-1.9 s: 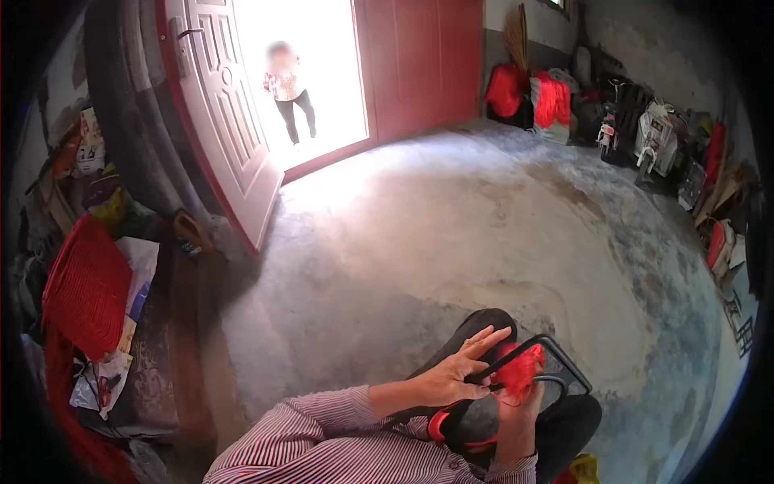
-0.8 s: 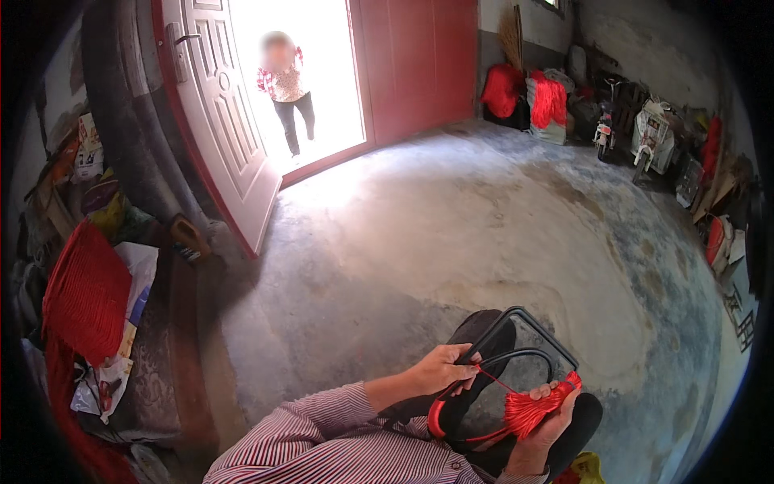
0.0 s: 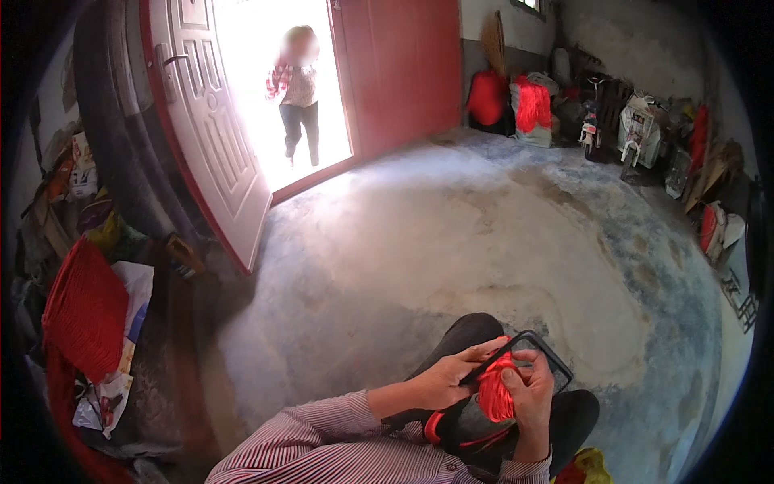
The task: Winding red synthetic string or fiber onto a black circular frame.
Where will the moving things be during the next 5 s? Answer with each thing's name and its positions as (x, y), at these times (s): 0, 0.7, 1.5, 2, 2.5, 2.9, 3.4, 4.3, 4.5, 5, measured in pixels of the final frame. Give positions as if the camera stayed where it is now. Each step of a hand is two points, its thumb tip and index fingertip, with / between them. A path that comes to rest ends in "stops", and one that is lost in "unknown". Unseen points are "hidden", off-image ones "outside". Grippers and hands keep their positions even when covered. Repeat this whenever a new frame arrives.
bundle of red string: (497, 388) (494, 370) (492, 372) (489, 371) (489, 372) (485, 375) (483, 373) (428, 345) (429, 342) (419, 339)
black circular frame with rectangular bracket: (498, 396) (494, 393) (494, 394) (495, 394) (493, 394) (493, 400) (489, 398) (434, 374) (437, 371) (426, 368)
left hand: (476, 387)/(503, 366) (475, 378)/(491, 342) (475, 377)/(491, 361) (471, 378)/(487, 360) (471, 377)/(487, 360) (469, 381)/(483, 364) (467, 377)/(481, 363) (407, 351)/(427, 328) (410, 349)/(429, 326) (400, 342)/(417, 330)
right hand: (506, 373)/(516, 357) (520, 392)/(517, 392) (514, 391)/(508, 389) (514, 389)/(510, 390) (512, 390)/(505, 387) (509, 395)/(500, 389) (504, 392)/(498, 388) (445, 370)/(444, 369) (447, 367)/(445, 365) (438, 364)/(435, 362)

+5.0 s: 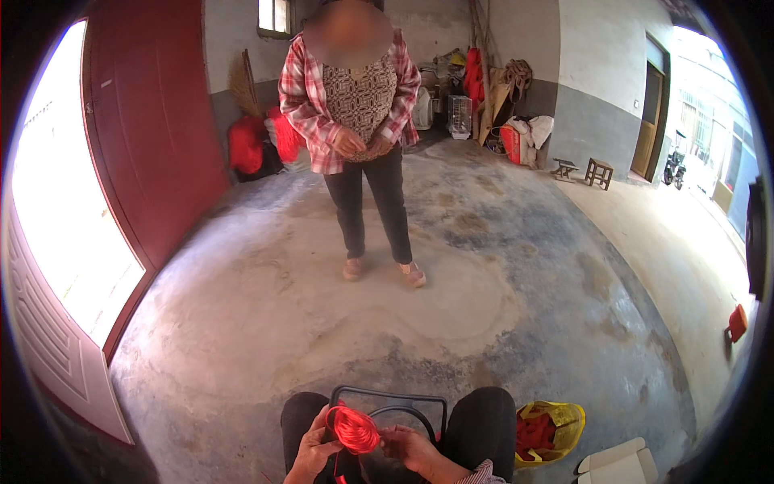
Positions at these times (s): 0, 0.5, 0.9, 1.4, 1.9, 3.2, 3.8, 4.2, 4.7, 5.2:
bundle of red string: (354, 430) (355, 425) (362, 422) (369, 421) (367, 423) (368, 422) (365, 423) stops
black circular frame with rectangular bracket: (385, 444) (384, 439) (392, 435) (397, 434) (396, 435) (396, 435) (394, 436) stops
left hand: (343, 446)/(344, 424) (341, 444)/(342, 417) (353, 441)/(351, 412) (358, 439)/(359, 415) (356, 441)/(357, 416) (358, 441)/(357, 416) (354, 441)/(355, 418) (353, 442)/(353, 419) stops

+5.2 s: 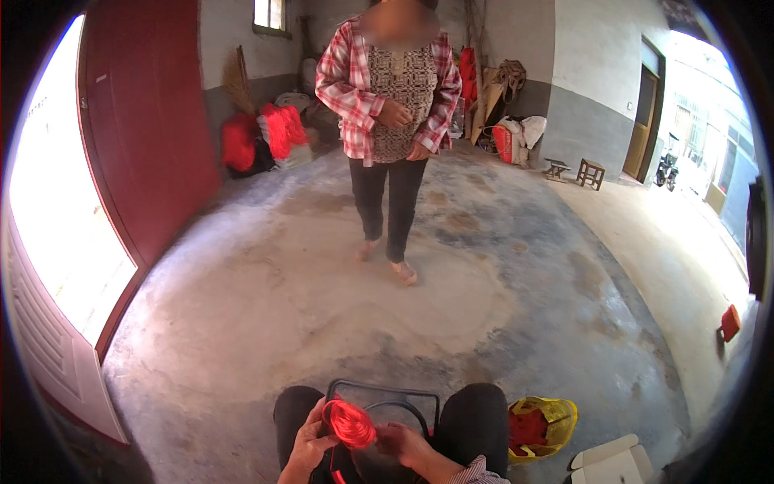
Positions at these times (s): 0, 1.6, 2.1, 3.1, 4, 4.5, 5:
bundle of red string: (351, 423) (363, 418) (361, 420) (355, 420) (374, 427) stops
black circular frame with rectangular bracket: (380, 438) (394, 441) (393, 441) (386, 447) (402, 439) stops
left hand: (338, 440)/(341, 418) (351, 438)/(344, 401) (352, 437)/(351, 410) (345, 439)/(348, 416) (362, 444)/(365, 420) (361, 440)/(359, 413) (362, 441)/(364, 420)

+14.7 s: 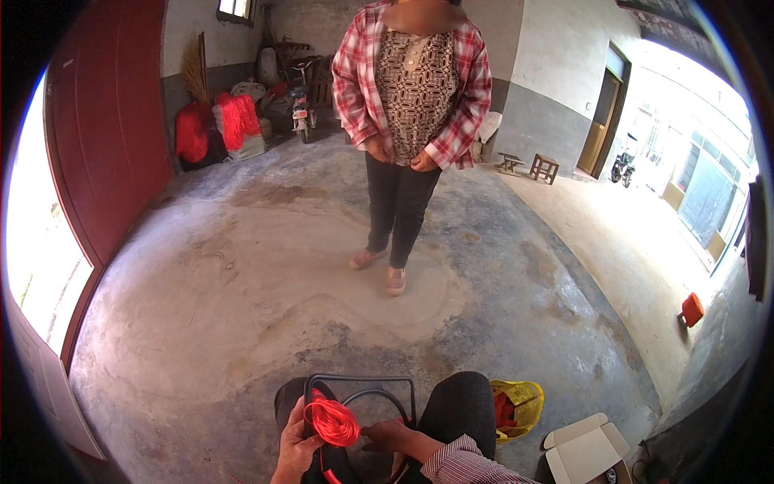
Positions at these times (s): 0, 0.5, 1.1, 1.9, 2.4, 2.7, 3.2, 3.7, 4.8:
left hand: (328, 438)/(328, 417) (328, 437)/(327, 416) (324, 436)/(323, 415) (327, 436)/(325, 416) (330, 437)/(328, 418) (331, 436)/(328, 416) (331, 437)/(328, 417) (327, 440)/(324, 417) (335, 456)/(336, 432)
right hand: (365, 448)/(367, 436) (365, 447)/(367, 435) (362, 447)/(365, 435) (364, 448)/(365, 436) (366, 448)/(369, 436) (366, 448)/(368, 435) (366, 448)/(368, 436) (357, 444)/(358, 433) (332, 396)/(317, 399)

